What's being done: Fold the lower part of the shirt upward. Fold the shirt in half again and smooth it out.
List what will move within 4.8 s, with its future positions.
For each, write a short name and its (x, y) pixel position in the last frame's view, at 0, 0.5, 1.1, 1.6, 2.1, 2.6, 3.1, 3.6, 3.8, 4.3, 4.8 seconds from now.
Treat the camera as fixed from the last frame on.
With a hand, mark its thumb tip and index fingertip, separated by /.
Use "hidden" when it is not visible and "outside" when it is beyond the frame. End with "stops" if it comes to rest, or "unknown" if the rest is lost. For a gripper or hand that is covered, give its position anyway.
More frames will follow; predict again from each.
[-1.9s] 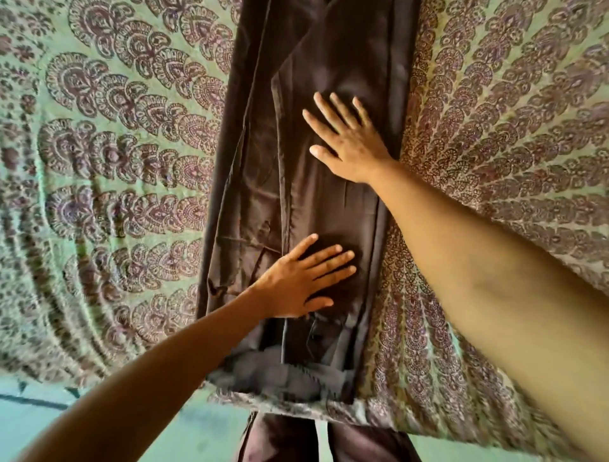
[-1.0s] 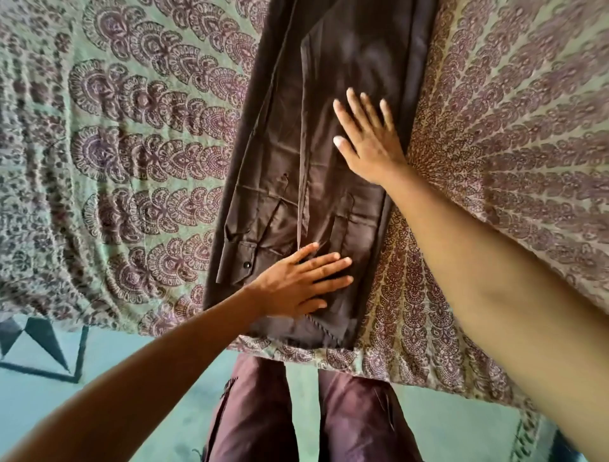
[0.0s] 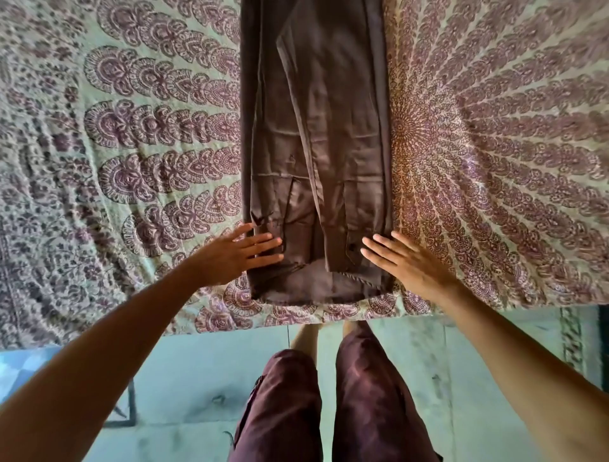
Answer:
dark brown button-up shirt: (318, 133) (316, 133) (312, 61) (309, 55) (311, 49) (311, 49) (311, 49) (311, 49) (311, 49) (318, 71) (325, 114)
left hand: (241, 256)/(280, 251) (254, 236)/(277, 226) (244, 58)/(248, 49) (230, 51)/(231, 67) (286, 50)/(279, 35) (277, 37)/(270, 13) (243, 117)/(232, 94) (241, 165)/(257, 133) (247, 152)/(260, 135) (222, 120)/(241, 122) (234, 27)/(241, 18)
right hand: (409, 257)/(367, 244) (387, 238)/(369, 217) (384, 52)/(381, 64) (377, 36)/(382, 47) (366, 38)/(380, 13) (347, 91)/(356, 65) (350, 122)/(361, 97) (369, 167)/(373, 135) (380, 148)/(372, 132) (432, 81)/(414, 123) (411, 6)/(402, 21)

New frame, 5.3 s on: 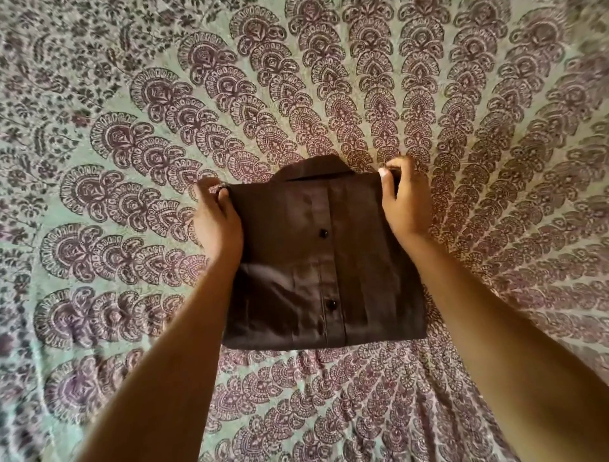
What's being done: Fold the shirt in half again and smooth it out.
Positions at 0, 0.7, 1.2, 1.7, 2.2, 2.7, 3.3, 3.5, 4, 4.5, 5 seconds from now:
dark brown button-up shirt: (319, 259) (317, 257) (319, 262) (316, 259) (316, 259) (316, 259) (316, 259) (316, 261) (348, 278) outside hidden
left hand: (220, 190)/(214, 182) (224, 305)/(218, 289) (222, 302)/(218, 293) (291, 219)/(279, 191) (317, 269)/(306, 236) (229, 274)/(207, 249) (233, 276)/(211, 267) (248, 271)/(237, 270) (323, 273)/(335, 210) unknown
right hand: (385, 167)/(392, 167) (402, 280)/(410, 288) (410, 285)/(414, 293) (335, 227)/(340, 195) (340, 265)/(350, 227) (351, 267)/(362, 232) (355, 266)/(370, 234) (353, 268)/(367, 237) (344, 223)/(337, 208) unknown

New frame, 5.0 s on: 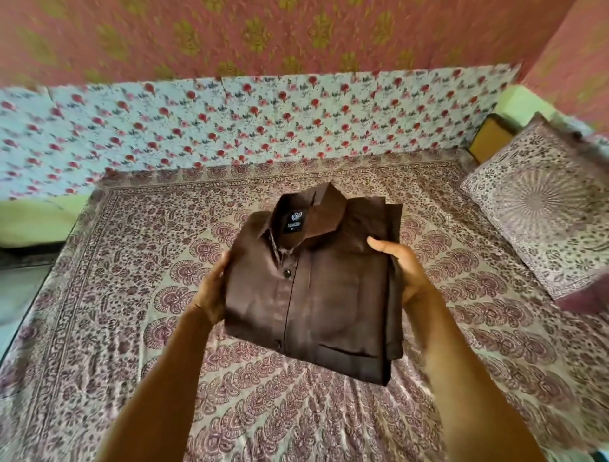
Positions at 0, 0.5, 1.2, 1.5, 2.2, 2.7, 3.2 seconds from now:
dark brown button-up shirt: (314, 284) (300, 331) outside outside outside (48, 441) (44, 453)
left hand: (232, 251)/(253, 260) (227, 349)/(215, 313) outside outside outside outside outside
right hand: (363, 243)/(351, 251) (360, 296)/(361, 263) (133, 448)/(140, 373) outside/(43, 461) (60, 456)/(84, 413) (96, 409)/(123, 383) outside

